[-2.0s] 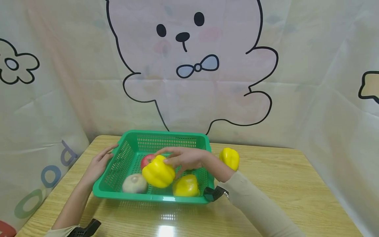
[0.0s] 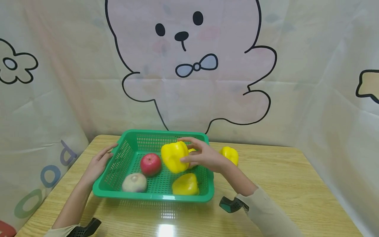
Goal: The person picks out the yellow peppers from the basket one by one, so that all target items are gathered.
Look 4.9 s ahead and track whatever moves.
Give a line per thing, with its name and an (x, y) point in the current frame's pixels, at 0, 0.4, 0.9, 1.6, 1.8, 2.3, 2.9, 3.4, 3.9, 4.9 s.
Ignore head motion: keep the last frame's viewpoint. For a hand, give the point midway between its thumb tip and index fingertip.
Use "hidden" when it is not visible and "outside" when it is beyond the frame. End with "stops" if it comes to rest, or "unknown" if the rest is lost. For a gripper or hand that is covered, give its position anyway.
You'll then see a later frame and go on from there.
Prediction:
large yellow bell pepper: (175, 157) (179, 159) (186, 159) (195, 160) (198, 160) (203, 158) (210, 160) (218, 160) (226, 160) (239, 159)
right hand: (182, 150) (187, 152) (194, 153) (203, 155) (206, 155) (210, 154) (218, 156) (227, 156) (235, 156) (248, 157)

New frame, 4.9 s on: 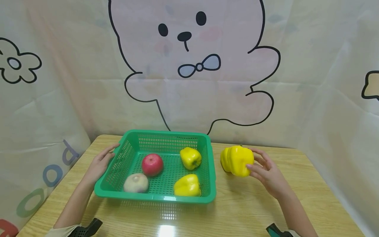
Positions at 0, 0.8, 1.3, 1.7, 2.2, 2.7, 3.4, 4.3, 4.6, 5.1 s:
large yellow bell pepper: (241, 161) (257, 156) (258, 156) (258, 158) (258, 159) (257, 162) (256, 165) stops
right hand: (251, 159) (268, 154) (269, 155) (269, 155) (268, 156) (266, 158) (266, 161) stops

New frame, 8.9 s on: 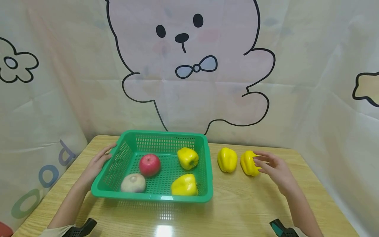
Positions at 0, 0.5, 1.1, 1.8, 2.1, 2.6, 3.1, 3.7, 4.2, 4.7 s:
right hand: (258, 158) (249, 159) (238, 156) (224, 151) (219, 149) (212, 145) (206, 140) (198, 137) (194, 137) (190, 139)

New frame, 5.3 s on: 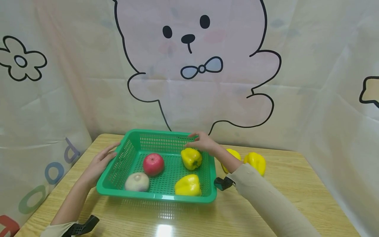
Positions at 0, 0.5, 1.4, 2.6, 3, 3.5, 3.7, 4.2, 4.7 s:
squat yellow bell pepper: (191, 159) (191, 159) (192, 158) (188, 158) (185, 157) stops
right hand: (189, 142) (185, 145) (184, 151) (181, 154) (178, 151) (178, 149) (178, 148) (178, 147) (180, 150)

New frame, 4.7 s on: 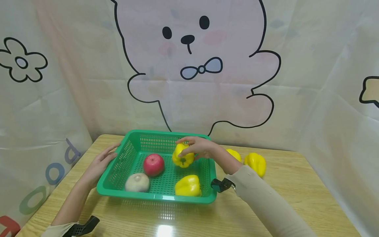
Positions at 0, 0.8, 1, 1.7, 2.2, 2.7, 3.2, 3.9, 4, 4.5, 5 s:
squat yellow bell pepper: (183, 155) (183, 159) (183, 159) (185, 159) (187, 159) (190, 158) (193, 157) (195, 154) (197, 154) (201, 153) (206, 153)
right hand: (180, 150) (181, 152) (182, 152) (185, 150) (188, 148) (192, 148) (197, 152) (202, 152) (202, 151) (208, 150) (213, 151)

